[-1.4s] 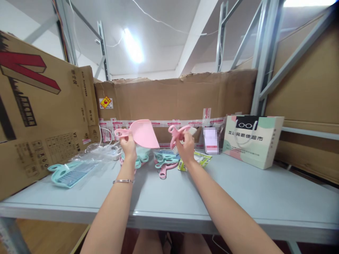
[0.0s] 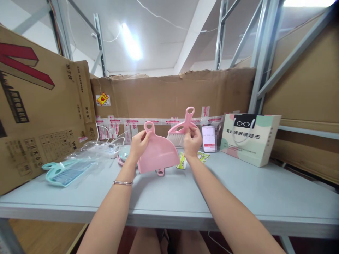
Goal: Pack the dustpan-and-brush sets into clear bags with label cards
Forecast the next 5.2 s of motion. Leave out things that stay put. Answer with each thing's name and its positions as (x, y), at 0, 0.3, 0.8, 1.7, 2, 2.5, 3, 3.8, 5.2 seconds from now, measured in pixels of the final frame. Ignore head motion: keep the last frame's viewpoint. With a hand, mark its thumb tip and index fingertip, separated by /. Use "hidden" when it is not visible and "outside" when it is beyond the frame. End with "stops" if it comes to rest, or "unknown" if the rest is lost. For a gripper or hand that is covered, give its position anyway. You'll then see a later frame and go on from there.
pink dustpan: (158, 153) (163, 163) (161, 160) (158, 155) (157, 156) (156, 156) (152, 153) (152, 154) (165, 163)
pink brush with white bristles: (184, 129) (186, 128) (180, 132) (158, 151) (158, 151) (156, 152) (161, 148) (159, 151) (164, 159)
left hand: (152, 133)/(149, 141) (165, 147)/(163, 147) (155, 144)/(156, 144) (154, 138)/(154, 139) (154, 138)/(154, 143) (155, 138)/(154, 144) (153, 136)/(152, 142) (157, 140)/(157, 140) (163, 144)/(159, 151)
right hand: (188, 128)/(187, 128) (191, 125)/(190, 127) (185, 125)/(189, 132) (162, 143)/(159, 141) (162, 143)/(161, 142) (160, 143)/(157, 142) (160, 141)/(163, 145) (158, 142)/(161, 146) (162, 142)/(164, 146)

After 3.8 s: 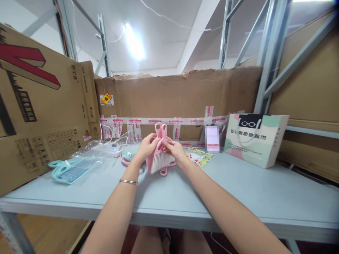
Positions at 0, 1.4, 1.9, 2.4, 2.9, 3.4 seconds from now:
pink dustpan: (155, 154) (168, 163) (169, 166) (170, 162) (166, 153) (166, 137)
pink brush with white bristles: (162, 150) (167, 158) (168, 161) (170, 158) (166, 148) (166, 135)
left hand: (159, 139)/(160, 139) (166, 144)/(162, 151) (165, 146)/(163, 153) (169, 149)/(167, 150) (162, 141)/(162, 141) (146, 131)/(150, 134)
right hand: (160, 141)/(164, 145) (165, 141)/(166, 146) (164, 143)/(170, 150) (168, 140)/(171, 146) (169, 140)/(169, 145) (176, 134)/(175, 136)

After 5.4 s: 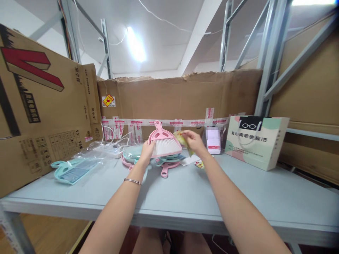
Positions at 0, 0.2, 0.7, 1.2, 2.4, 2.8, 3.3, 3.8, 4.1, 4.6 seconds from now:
pink dustpan: hidden (168, 143) (168, 141) (170, 134) (182, 134) (188, 133) (182, 152) (176, 146) (171, 146) (164, 144)
pink brush with white bristles: hidden (167, 139) (168, 137) (168, 130) (180, 130) (184, 128) (177, 151) (171, 144) (167, 143) (161, 140)
yellow-green label card: (183, 142) (171, 150) (169, 148) (176, 139) (191, 134) (196, 131) (189, 148) (185, 140) (180, 141) (173, 141)
clear plastic bag: (103, 153) (103, 153) (103, 153) (103, 153) (146, 134) (150, 135) (147, 143) (150, 142) (150, 141) (155, 137)
right hand: (182, 136)/(180, 136) (168, 149)/(167, 149) (169, 143)/(175, 137) (172, 138)/(174, 137) (185, 135)/(187, 134) (191, 133)/(188, 130) (186, 150)/(182, 148) (181, 144)/(177, 143) (177, 144)/(173, 142) (170, 142)/(169, 140)

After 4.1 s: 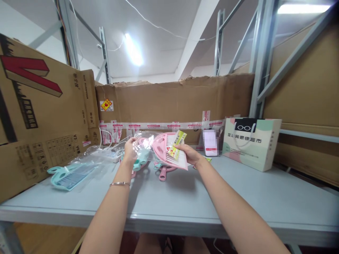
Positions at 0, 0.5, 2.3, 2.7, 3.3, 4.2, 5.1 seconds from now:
pink dustpan: (169, 150) (162, 147) (161, 148) (162, 147) (159, 143) (157, 137) (159, 149)
pink brush with white bristles: (165, 147) (159, 144) (161, 145) (161, 144) (160, 138) (158, 133) (160, 144)
yellow-green label card: (176, 145) (170, 145) (162, 150) (161, 147) (157, 145) (154, 140) (158, 152)
clear plastic bag: (148, 145) (152, 141) (160, 148) (160, 146) (158, 141) (157, 137) (158, 148)
left hand: (142, 138)/(140, 138) (130, 134)/(150, 132) (160, 151)/(157, 148) (155, 156)/(152, 140) (147, 142)/(148, 144) unknown
right hand: (175, 147)/(171, 145) (168, 145)/(167, 144) (172, 149)/(173, 151) (174, 147)/(176, 151) (167, 161)/(168, 139) (165, 150)/(173, 134) (162, 157)/(173, 143)

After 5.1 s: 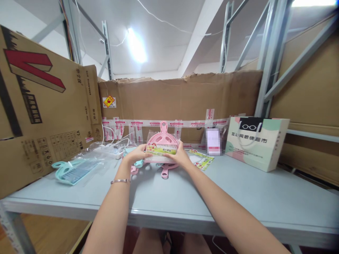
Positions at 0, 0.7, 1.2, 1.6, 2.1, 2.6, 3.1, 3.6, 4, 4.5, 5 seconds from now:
pink dustpan: (163, 146) (209, 150) (243, 170) (248, 170) stops
pink brush with white bristles: (163, 141) (207, 145) (239, 165) (242, 164) stops
yellow-green label card: (161, 150) (211, 152) (244, 173) (249, 173) stops
clear plastic bag: (162, 145) (209, 151) (243, 171) (249, 171) stops
mint green dustpan: (138, 157) (138, 157) (141, 152) (139, 153) (152, 145) (201, 160) (175, 140) (159, 135) (167, 143) (175, 162) (170, 164)
mint brush with gray bristles: hidden (168, 155) (168, 155) (168, 155) (168, 155) (168, 155) (168, 156) (168, 156) (180, 148) (198, 135) (171, 163)
left hand: (153, 156)/(156, 150) (152, 138)/(152, 142) (143, 142)/(146, 144) (149, 155)/(148, 157) (147, 150)/(151, 151) (171, 158)/(174, 163) (157, 135)/(158, 135) (147, 137)/(145, 132) (154, 141)/(154, 138) (164, 156)/(167, 150) (162, 151)/(163, 147)
right hand: (164, 155)/(175, 140) (220, 149)/(220, 146) (254, 170)/(261, 168) (210, 145)/(213, 139) (191, 145)/(189, 144) (203, 138)/(190, 151) (185, 144)/(182, 141) (175, 158)/(172, 152) (179, 159)/(175, 156) (208, 134)/(207, 136) (175, 152)/(177, 155)

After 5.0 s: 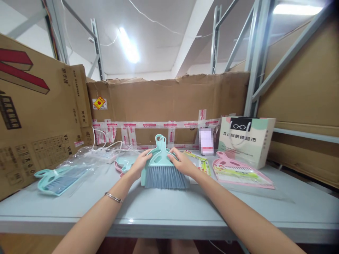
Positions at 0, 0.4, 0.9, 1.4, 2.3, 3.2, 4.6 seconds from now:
mint green dustpan: (162, 169) (163, 168) (164, 171) (170, 175) (168, 174) (166, 169) (161, 170)
mint brush with gray bristles: (164, 167) (163, 164) (164, 167) (170, 170) (167, 169) (165, 165) (159, 165)
yellow-green label card: (204, 166) (204, 166) (204, 166) (204, 166) hidden (204, 169) (193, 171)
left hand: (155, 154)/(157, 150) (157, 152)/(160, 150) (159, 154)/(161, 154) (163, 157)/(167, 155) (160, 156)/(163, 155) (157, 153)/(159, 152) (155, 153)/(155, 155)
right hand: (168, 155)/(171, 157) (168, 152)/(168, 152) (168, 152)/(172, 152) (168, 151)/(166, 154) (183, 141)/(179, 144) (198, 163)/(198, 160) (178, 156)/(179, 155)

